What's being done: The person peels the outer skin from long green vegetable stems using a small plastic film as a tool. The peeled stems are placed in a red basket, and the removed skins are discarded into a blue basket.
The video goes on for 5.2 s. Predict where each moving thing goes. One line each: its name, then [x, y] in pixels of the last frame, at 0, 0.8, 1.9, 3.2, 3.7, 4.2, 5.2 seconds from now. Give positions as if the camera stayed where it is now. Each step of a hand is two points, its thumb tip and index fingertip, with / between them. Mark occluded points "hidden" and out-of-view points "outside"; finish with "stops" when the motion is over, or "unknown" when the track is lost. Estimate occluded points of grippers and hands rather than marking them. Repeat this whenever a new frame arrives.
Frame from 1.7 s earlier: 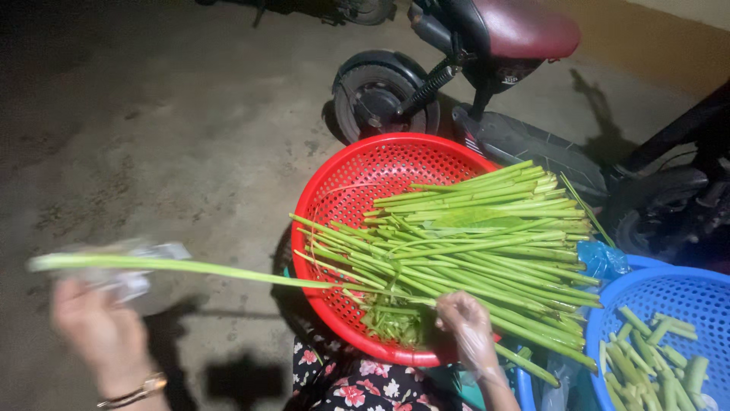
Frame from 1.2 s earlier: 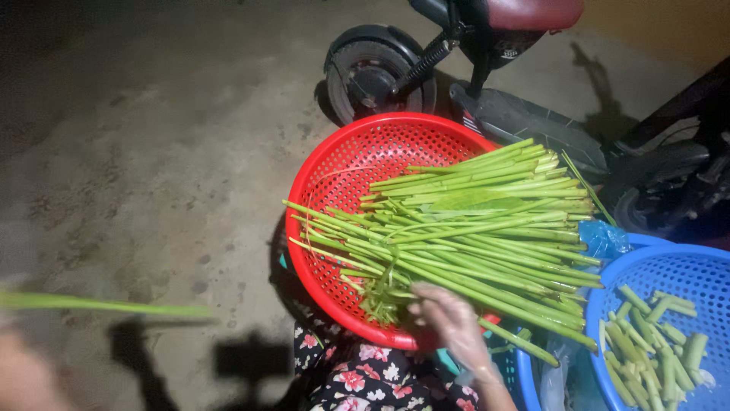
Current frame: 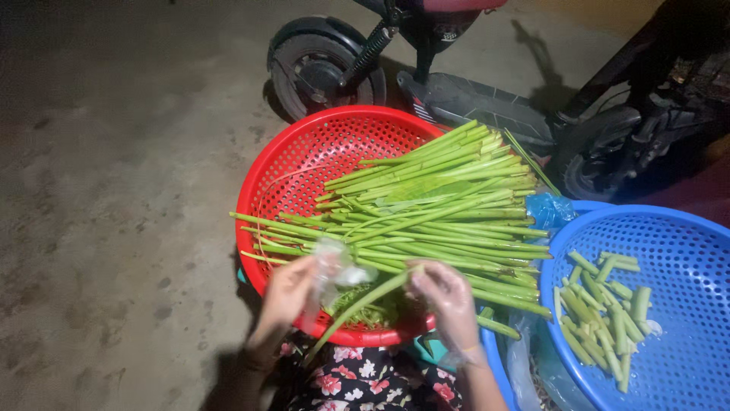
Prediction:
clear plastic film: [333, 269] [369, 317] [377, 320] [392, 297] [386, 298] [408, 311] [334, 265]
long green vegetable stem: [354, 308] [381, 312] [359, 334] [377, 333] [364, 338] [385, 339] [344, 300]
left hand: [318, 269]/[330, 262] [359, 326]/[362, 316] [366, 328]/[365, 320] [378, 305]/[379, 300] [375, 304]/[379, 298] [389, 307]/[397, 305] [315, 268]/[322, 254]
right hand: [415, 276]/[409, 267] [431, 313]/[434, 284] [526, 303]/[511, 294] [400, 313]/[403, 302] [432, 307]/[430, 301] [628, 360]/[647, 347] [399, 314]/[402, 315]

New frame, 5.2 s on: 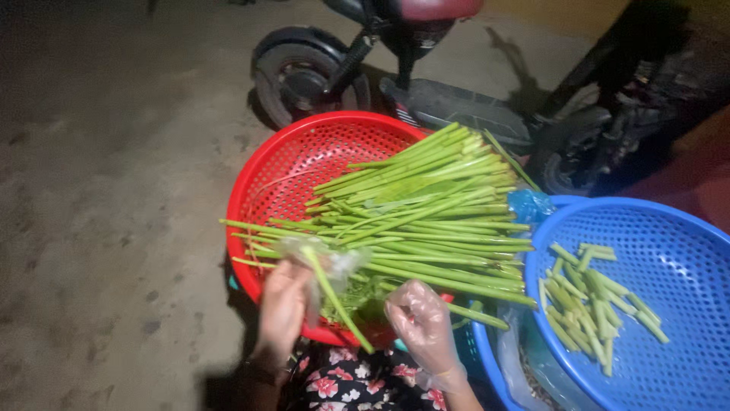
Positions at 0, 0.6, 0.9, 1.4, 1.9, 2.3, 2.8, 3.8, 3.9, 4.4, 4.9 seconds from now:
clear plastic film: [324, 265] [45, 319] [253, 270] [349, 275] [342, 280] [368, 315] [365, 312] [323, 311] [324, 312] [342, 324] [301, 286]
long green vegetable stem: [335, 299] [104, 329] [273, 308] [342, 313] [373, 302] [404, 293] [392, 305] [336, 288] [337, 289] [353, 301] [288, 283]
left hand: [305, 269]/[312, 255] [47, 336]/[37, 326] [242, 284]/[243, 270] [341, 283]/[344, 279] [332, 285]/[338, 285] [359, 327]/[365, 313] [358, 323]/[362, 312] [322, 312]/[326, 307] [321, 315]/[326, 311] [332, 325]/[341, 321] [283, 291]/[292, 283]
right hand: [389, 309]/[393, 309] [390, 303]/[401, 300] [412, 291]/[412, 286] [396, 297]/[393, 292] [419, 281]/[416, 275] [448, 273]/[445, 269] [418, 312]/[406, 288] [440, 241]/[430, 234] [440, 258]/[436, 250] [372, 294]/[368, 282] [375, 304]/[374, 299]

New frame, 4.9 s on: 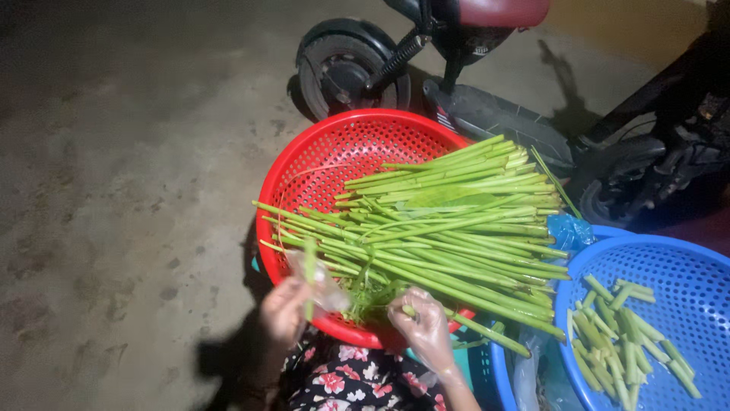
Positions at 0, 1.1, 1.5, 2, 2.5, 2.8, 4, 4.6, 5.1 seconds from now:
clear plastic film: [321, 283] [347, 320] [357, 329] [358, 329] [361, 331] [364, 331] [357, 342] [351, 303] [352, 307]
long green vegetable stem: [309, 277] [358, 302] [388, 328] [388, 319] [383, 322] [387, 320] [376, 327] [360, 288] [366, 306]
left hand: [303, 285]/[312, 279] [341, 327]/[346, 323] [351, 337]/[354, 340] [351, 337]/[354, 333] [354, 329]/[358, 327] [361, 327]/[364, 325] [352, 337]/[361, 331] [346, 292]/[353, 290] [357, 312]/[360, 302]
right hand: [393, 314]/[393, 309] [430, 316]/[433, 305] [414, 313]/[412, 307] [424, 323]/[416, 298] [401, 326]/[394, 326] [427, 305]/[412, 300] [395, 327]/[396, 317] [372, 340]/[379, 340] [389, 336]/[377, 312]

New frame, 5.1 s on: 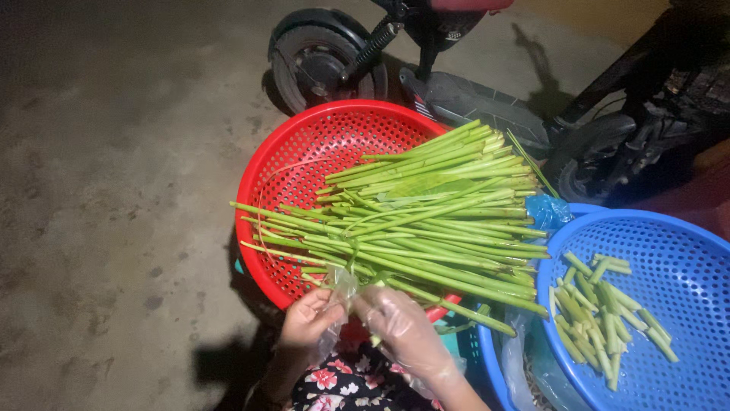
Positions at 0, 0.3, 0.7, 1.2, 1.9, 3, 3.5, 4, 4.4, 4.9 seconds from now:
clear plastic film: [338, 299] [341, 306] [346, 303] [347, 308] [342, 315] [327, 316] [313, 262] [482, 173] [497, 169] [471, 173]
long green vegetable stem: [351, 297] [352, 314] [357, 315] [365, 313] [582, 374] hidden hidden hidden hidden hidden
left hand: [343, 304]/[346, 293] [343, 314]/[346, 305] [346, 315]/[346, 307] [352, 316]/[352, 307] [340, 309]/[345, 298] [330, 302]/[335, 301] [313, 255]/[316, 247] [479, 172]/[478, 173] [502, 168]/[499, 167] [496, 179]/[504, 174]
right hand: [375, 325]/[362, 302] [358, 322]/[357, 308] [365, 321]/[362, 316] [370, 317]/[370, 309] [598, 345]/[597, 338] [364, 319]/[367, 316] [363, 305]/[369, 288] [370, 310]/[370, 307] [373, 313]/[376, 318] [370, 310]/[375, 317]

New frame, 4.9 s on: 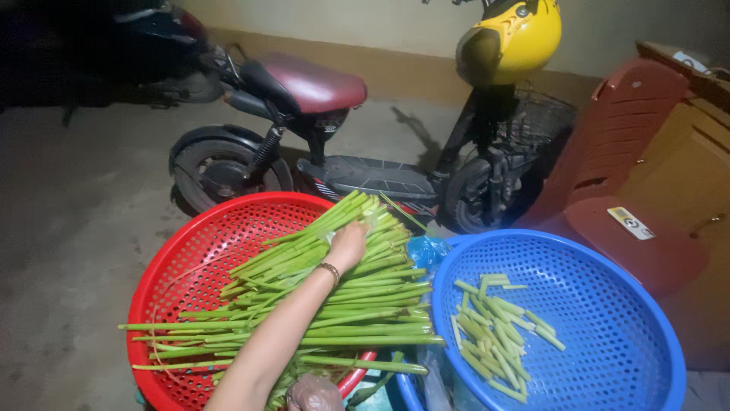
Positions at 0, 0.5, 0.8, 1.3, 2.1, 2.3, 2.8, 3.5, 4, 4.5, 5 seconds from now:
clear plastic film: [348, 232] [339, 246] [316, 299] [313, 317] [250, 305] [240, 309] [111, 302] [197, 323] [256, 374] [263, 360] [162, 295]
long green vegetable stem: hidden [313, 263] [280, 321] [275, 337] [244, 320] [240, 315] [144, 317] [190, 345] [267, 347] [261, 351] [181, 317]
left hand: [368, 231]/[374, 225] [333, 262]/[334, 250] [313, 319]/[325, 302] [296, 339]/[306, 317] [239, 327]/[247, 310] [225, 323]/[232, 310] [94, 313]/[102, 304] [176, 336]/[187, 328] [268, 354]/[279, 349] [269, 348]/[260, 323] [132, 305]/[140, 293]
right hand: [285, 389]/[290, 395] [342, 350]/[340, 347] [367, 324]/[362, 312] [365, 326]/[360, 322] [290, 311]/[285, 302] [262, 310]/[258, 297] [309, 323]/[308, 318] [319, 308]/[312, 300] [300, 316]/[302, 321] [306, 292]/[298, 288] [344, 317]/[341, 311]

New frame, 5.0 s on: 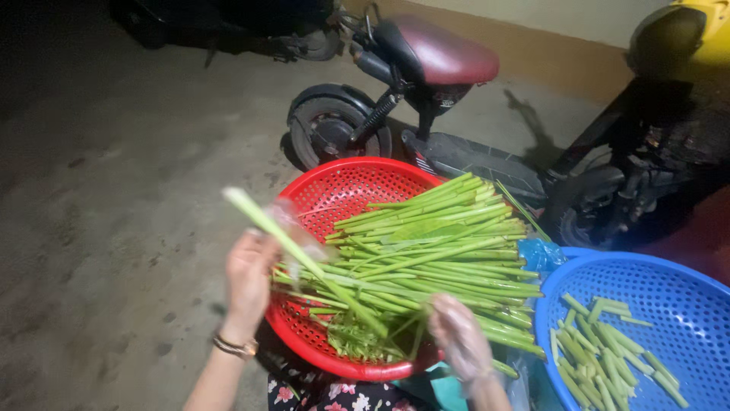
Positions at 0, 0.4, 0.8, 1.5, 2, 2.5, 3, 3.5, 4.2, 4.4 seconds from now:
clear plastic film: [294, 237] [149, 230] [335, 273] [371, 309] [337, 287] [191, 265] [105, 274] [347, 295] [376, 306] [376, 321]
long green vegetable stem: [306, 261] [176, 237] [332, 281] [376, 312] [336, 293] [215, 272] [129, 287] [341, 319] [382, 339] [383, 356]
left hand: [272, 240]/[278, 231] [114, 230]/[119, 218] [316, 284]/[320, 284] [363, 323]/[369, 305] [332, 305]/[331, 303] [149, 270]/[153, 261] [78, 282]/[83, 272] [338, 312]/[345, 303] [342, 306]/[368, 292] [360, 323]/[372, 296]
right hand: [442, 304]/[438, 297] [521, 300]/[516, 295] [447, 291]/[437, 280] [404, 290]/[397, 291] [386, 300]/[383, 294] [449, 311]/[446, 302] [435, 308]/[432, 305] [387, 303]/[385, 291] [429, 284]/[427, 291] [437, 288]/[432, 295]

